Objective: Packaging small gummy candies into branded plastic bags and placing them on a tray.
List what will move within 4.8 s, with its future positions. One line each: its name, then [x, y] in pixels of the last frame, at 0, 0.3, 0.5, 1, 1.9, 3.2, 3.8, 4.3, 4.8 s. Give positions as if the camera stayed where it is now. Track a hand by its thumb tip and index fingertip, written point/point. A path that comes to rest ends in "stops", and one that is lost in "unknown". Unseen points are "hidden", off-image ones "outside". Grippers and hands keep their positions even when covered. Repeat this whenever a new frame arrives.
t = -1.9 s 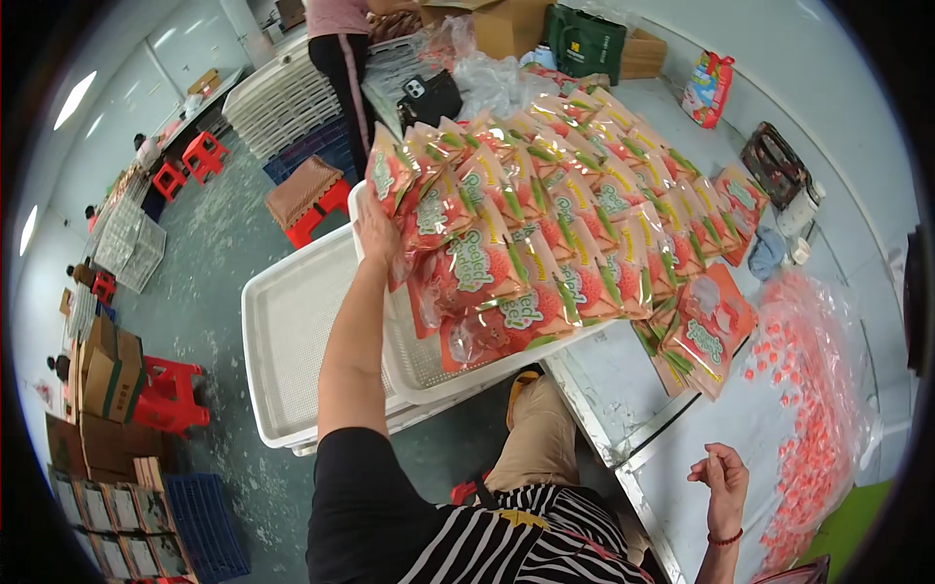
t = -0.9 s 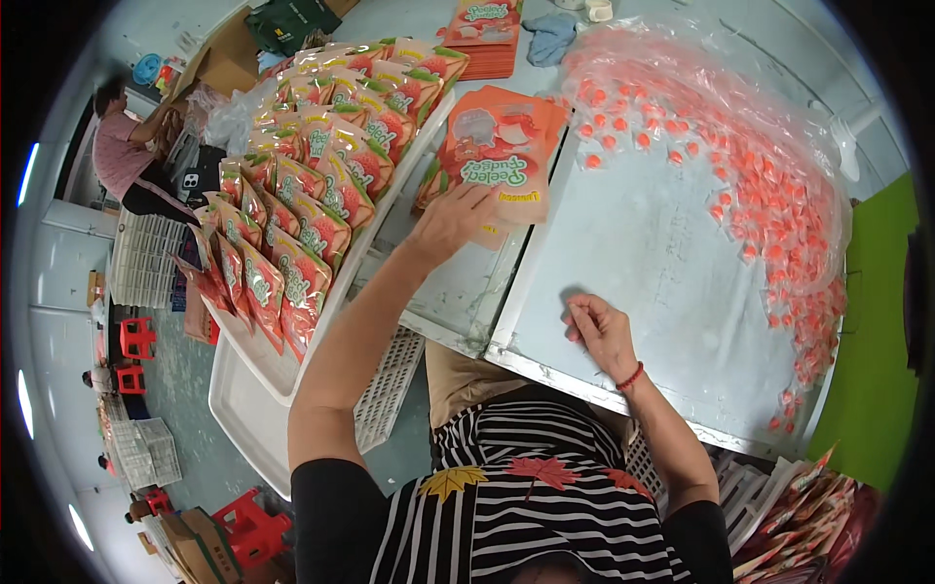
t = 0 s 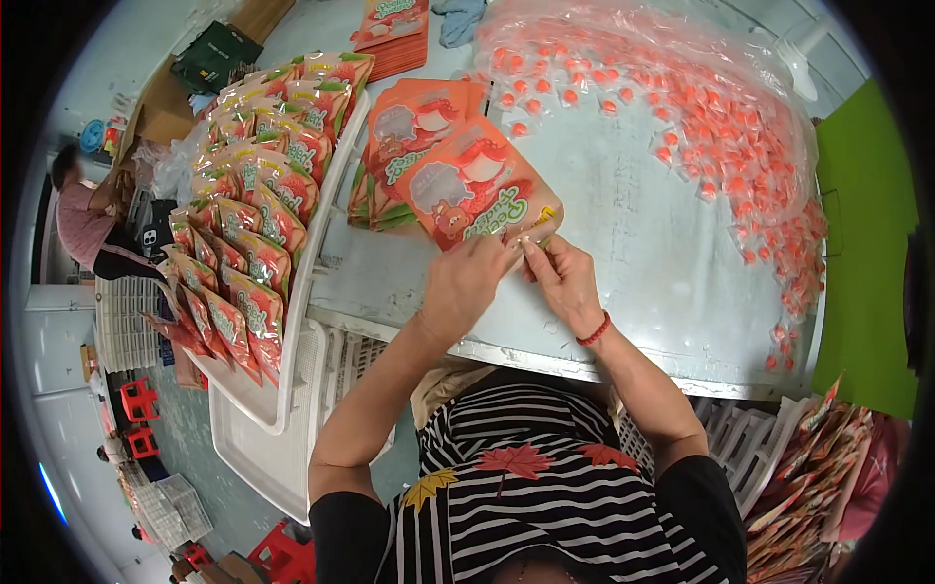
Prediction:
orange printed candy pouch: [479, 190] [480, 181] [487, 191] [493, 204] [516, 221] [465, 278] [424, 294] stops
bunch of wrapped red gummy candies: hidden hidden hidden hidden hidden [685, 145] [615, 207] [612, 209] [603, 217]
left hand: [507, 255]/[499, 248] [483, 241]/[483, 234] [497, 251]/[499, 235] [533, 264]/[543, 232] [583, 290]/[593, 253] [500, 279]/[462, 223] [445, 298]/[398, 245] [438, 300]/[387, 248] [442, 302]/[392, 251]
right hand: [525, 247]/[524, 258] [540, 255]/[536, 264] [550, 249]/[564, 242] [552, 266]/[548, 265] [593, 237]/[568, 228] [660, 138]/[683, 127] [679, 211]/[689, 188] [660, 208]/[658, 188] [595, 203]/[590, 181]

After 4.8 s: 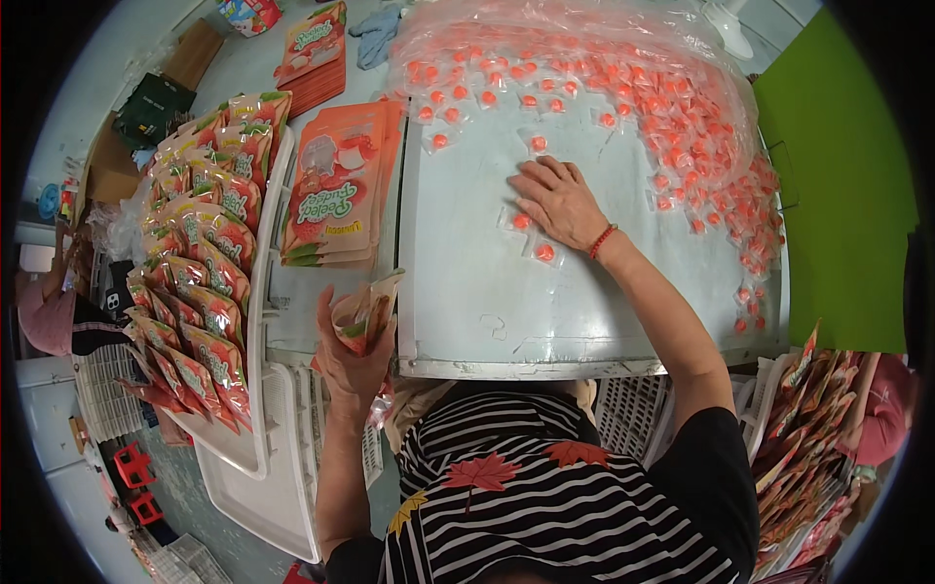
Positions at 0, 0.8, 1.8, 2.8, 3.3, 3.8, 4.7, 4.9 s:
orange printed candy pouch: [362, 321] [350, 319] [353, 319] [333, 318] stops
bunch of wrapped red gummy candies: [541, 212] [530, 256] [522, 255] [472, 261] stops
bunch of wrapped red gummy candies: hidden hidden hidden hidden hidden hidden [636, 207] [613, 207]
left hand: [388, 326]/[329, 284] [373, 324]/[311, 282] [373, 322]/[312, 285] [360, 320]/[299, 285] [358, 322]/[297, 290] [363, 318]/[303, 285] stops
right hand: [528, 199]/[520, 179] [528, 322]/[511, 248] [515, 301]/[511, 241] [602, 102]/[589, 95] [584, 129]/[581, 112] [486, 159]/[490, 133] [645, 201]/[651, 185] [689, 185]/[677, 177]

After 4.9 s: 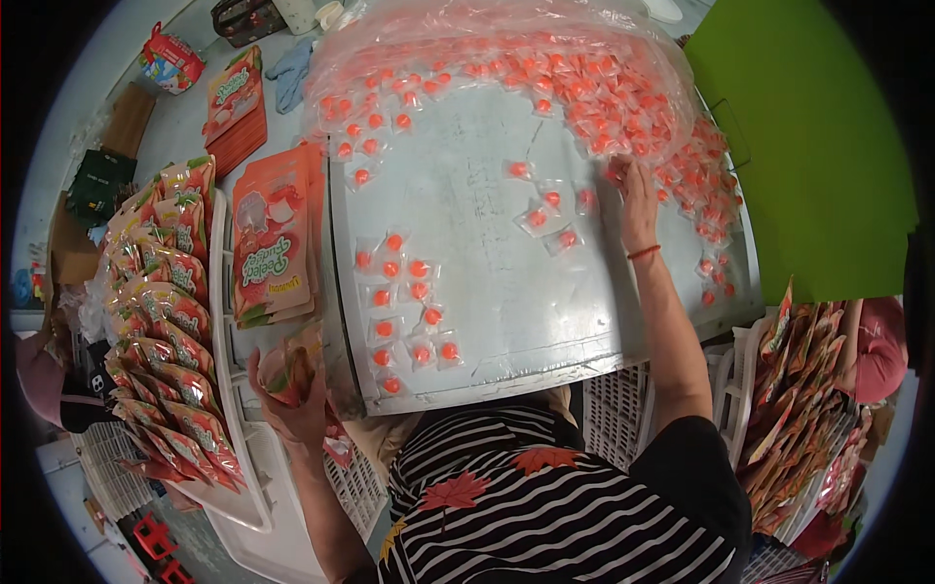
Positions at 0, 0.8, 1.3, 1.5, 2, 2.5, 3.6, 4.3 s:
orange printed candy pouch: [292, 372] [286, 382] [305, 375] [331, 337] [342, 314] [341, 315] [329, 308] [239, 314]
bunch of wrapped red gummy candies: [552, 204] [552, 204] [507, 211] [506, 197] [430, 206] [402, 245] hidden hidden
left hand: [317, 372]/[256, 349] [314, 373]/[250, 352] [335, 368]/[273, 345] [380, 336]/[319, 299] [406, 311]/[332, 263] [399, 303]/[333, 264] [396, 288]/[309, 254] [299, 307]/[176, 318]
right hand: [627, 167]/[613, 160] [618, 186]/[609, 166] [478, 242]/[475, 201] [482, 209]/[487, 185] [420, 157]/[428, 184] [385, 228]/[395, 222] [287, 182]/[299, 202] [328, 349]/[305, 312]

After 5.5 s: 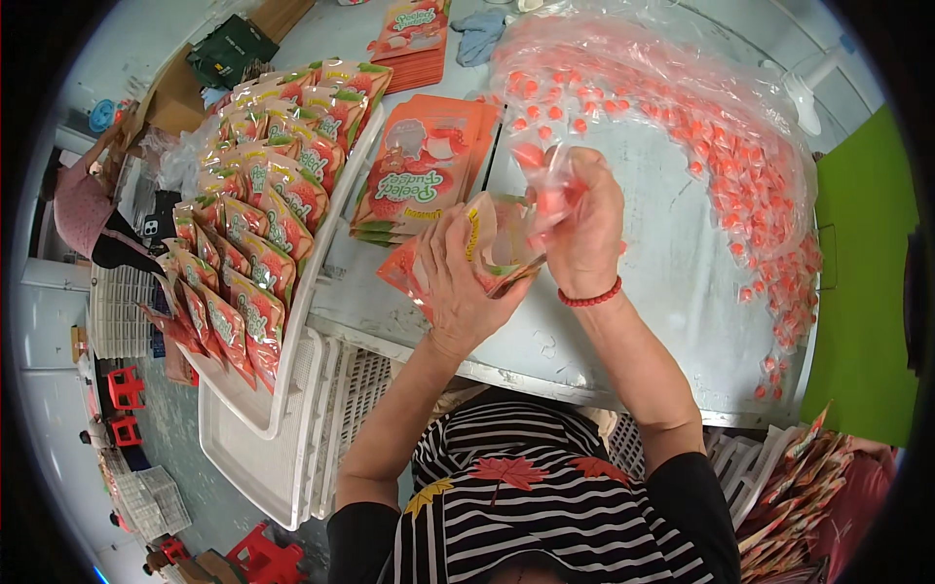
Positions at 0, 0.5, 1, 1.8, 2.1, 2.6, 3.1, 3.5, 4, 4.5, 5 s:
orange printed candy pouch: [467, 251] [454, 258] [445, 261] [389, 268] [388, 268] [381, 276] [437, 246] [457, 243] [438, 263] [467, 263] [481, 250]
bunch of wrapped red gummy candies: [554, 194] [507, 238] hidden hidden hidden hidden hidden hidden hidden hidden hidden
few wrapped red gummy candies: hidden [591, 191] [591, 191] [507, 200] [489, 215] [496, 248] [560, 211] [517, 160] hidden hidden hidden
left hand: [526, 269]/[465, 210] [524, 268]/[472, 211] [513, 265]/[455, 212] [437, 282]/[323, 247] [438, 282]/[320, 245] [430, 281]/[318, 246] [496, 268]/[407, 218] [510, 248]/[439, 197] [529, 261]/[454, 200] [462, 232]/[424, 170] [420, 218]/[440, 222]
right hand: [577, 163]/[558, 160] [523, 196]/[517, 207] [494, 218]/[501, 196] [508, 215]/[508, 182] [478, 227]/[478, 194] [485, 302]/[480, 252] [539, 204]/[545, 207] [512, 143]/[510, 159] [467, 203]/[468, 191] [447, 226]/[449, 217] [543, 231]/[547, 204]

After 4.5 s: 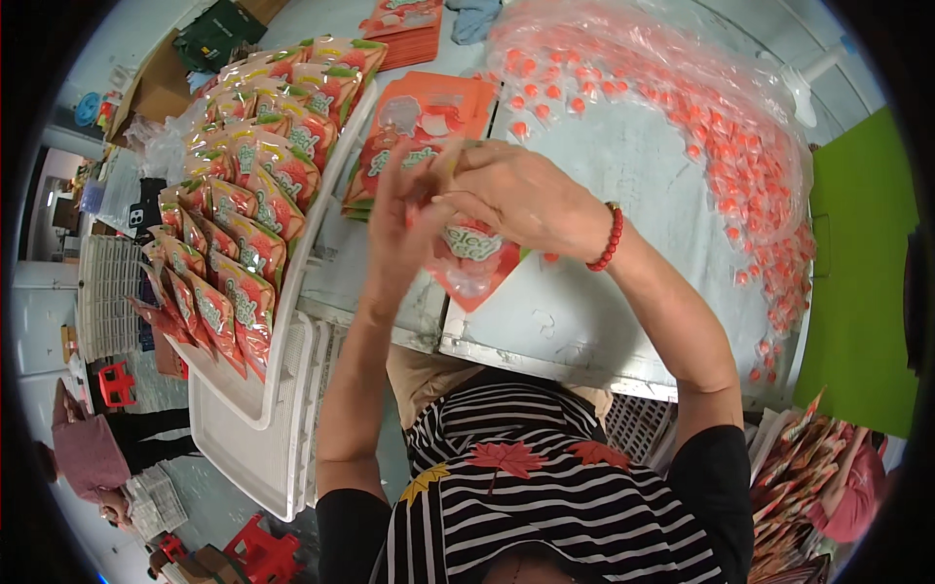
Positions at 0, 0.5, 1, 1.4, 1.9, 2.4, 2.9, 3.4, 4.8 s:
orange printed candy pouch: [470, 241] [471, 231] [487, 252] [458, 258] [370, 303] [333, 339] [306, 373] [259, 378] [165, 396]
left hand: [465, 209]/[426, 146] [422, 195]/[442, 199] [433, 214]/[446, 213] [449, 226]/[456, 221] [418, 233]/[429, 234] [407, 242]/[413, 226] [382, 291]/[387, 281] [344, 297]/[351, 284] [195, 361]/[182, 359]
right hand: [452, 201]/[452, 193] [552, 207]/[558, 180] [578, 242]/[577, 230] [544, 246]/[524, 215] [521, 287]/[538, 256] [483, 276]/[499, 254] [461, 304]/[456, 276] [388, 316]/[381, 284] [208, 339]/[216, 333]

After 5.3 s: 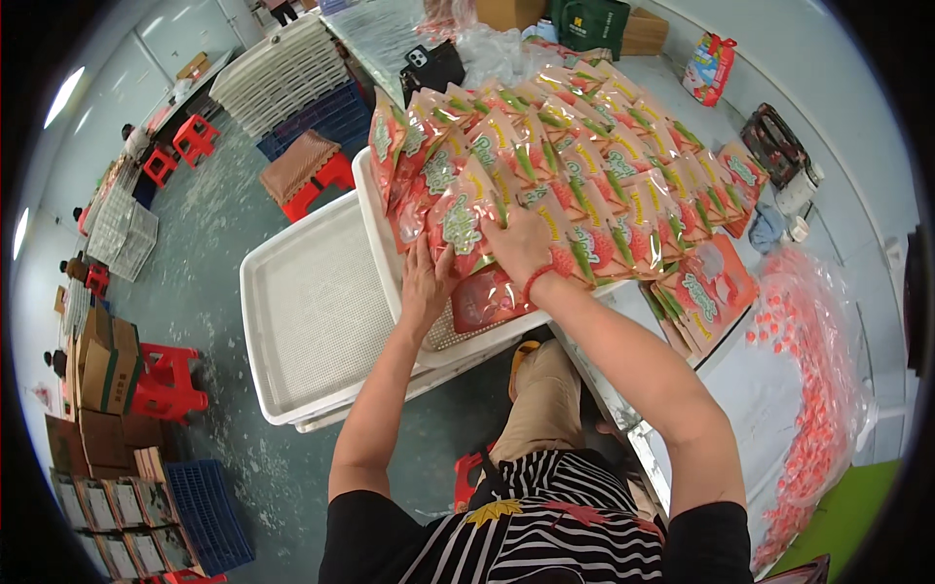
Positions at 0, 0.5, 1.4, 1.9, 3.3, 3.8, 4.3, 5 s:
orange printed candy pouch: [467, 222] [485, 221] [490, 242] [493, 255] [604, 312] stops
orange printed candy pouch: [707, 295] [707, 295] [707, 295] [707, 295] [737, 341] [727, 350] [728, 371] [739, 408]
left hand: [449, 269]/[446, 240] [454, 239]/[428, 225] [463, 280]/[442, 249] [470, 303]/[438, 255] [718, 401]/[716, 387] [718, 388]/[725, 383] [716, 421]/[733, 416] [721, 460]/[741, 455]
right hand: [484, 219]/[501, 221] [516, 232]/[539, 204] [602, 420]/[604, 406] [616, 424]/[618, 410] [724, 399]/[715, 397] [719, 418]/[715, 419] [710, 427]/[706, 427] [717, 444]/[718, 428]

